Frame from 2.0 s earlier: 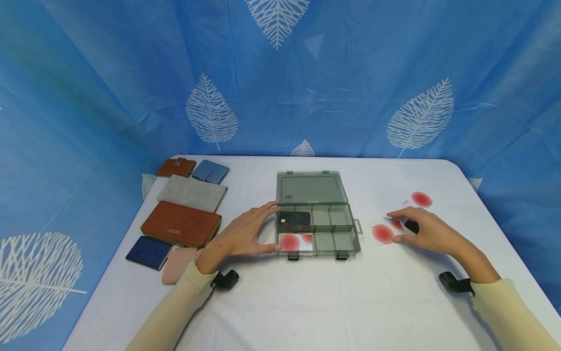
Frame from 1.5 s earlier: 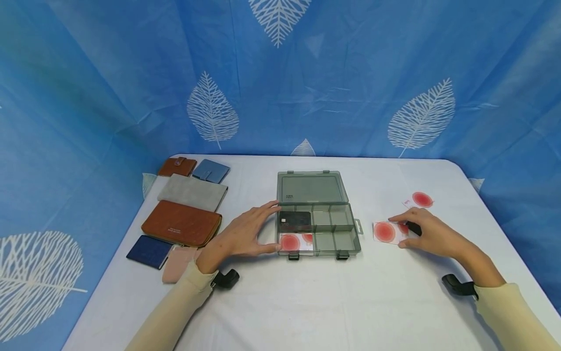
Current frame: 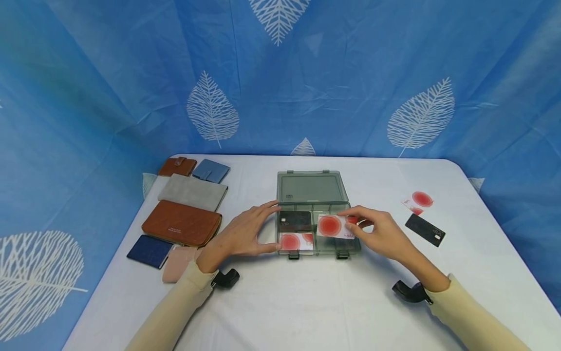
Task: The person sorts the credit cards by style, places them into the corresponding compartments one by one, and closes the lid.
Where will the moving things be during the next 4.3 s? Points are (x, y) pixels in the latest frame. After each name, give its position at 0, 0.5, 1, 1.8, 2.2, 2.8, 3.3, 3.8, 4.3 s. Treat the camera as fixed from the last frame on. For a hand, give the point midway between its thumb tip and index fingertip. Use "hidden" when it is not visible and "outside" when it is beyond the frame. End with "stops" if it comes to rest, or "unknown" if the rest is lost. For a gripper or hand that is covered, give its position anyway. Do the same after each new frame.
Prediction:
red and white card: (336, 227) (306, 239) (298, 242) stops
right hand: (346, 223) (315, 235) (306, 239) (306, 237) (309, 238) (349, 210) (384, 200) (410, 198) (428, 205)

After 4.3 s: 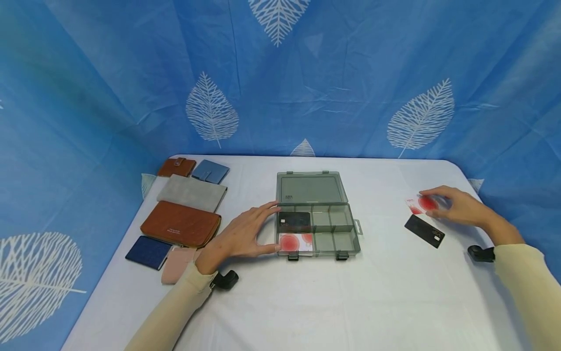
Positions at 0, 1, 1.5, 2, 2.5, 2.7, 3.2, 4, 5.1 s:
red and white card: (422, 204) (422, 202) (398, 199) (361, 210) (328, 227) (315, 235) (298, 242) stops
right hand: (427, 205) (430, 197) (405, 193) (366, 203) (331, 221) (319, 229) (305, 240) (302, 241) (388, 219)

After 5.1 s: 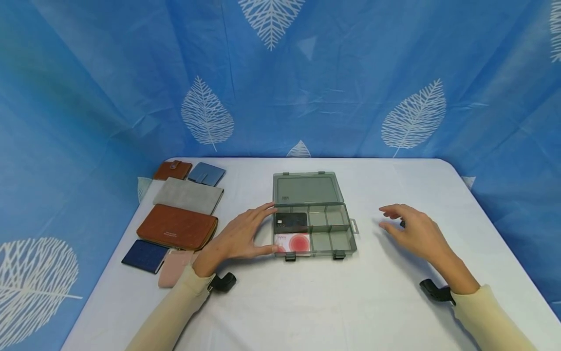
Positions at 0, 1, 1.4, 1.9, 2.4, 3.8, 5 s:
black card: hidden (422, 229) (420, 227) (390, 213) (331, 213) (291, 221) (291, 219)
right hand: (384, 219) (430, 230) (425, 227) (399, 207) (337, 206) (297, 222) (346, 179)

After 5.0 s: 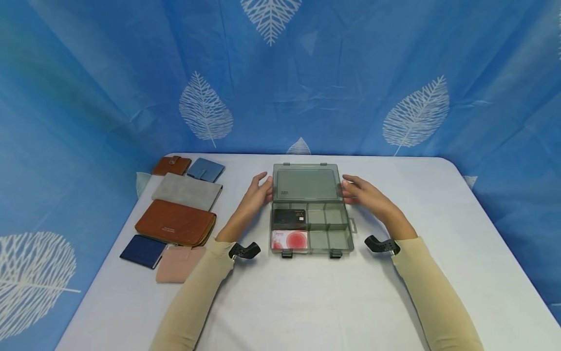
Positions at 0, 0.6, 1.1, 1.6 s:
translucent gray organizer box lid: (307, 182) (310, 181) (312, 212) (310, 220)
left hand: (270, 173) (276, 166) (297, 229) (294, 245)
right hand: (346, 177) (349, 171) (345, 231) (336, 248)

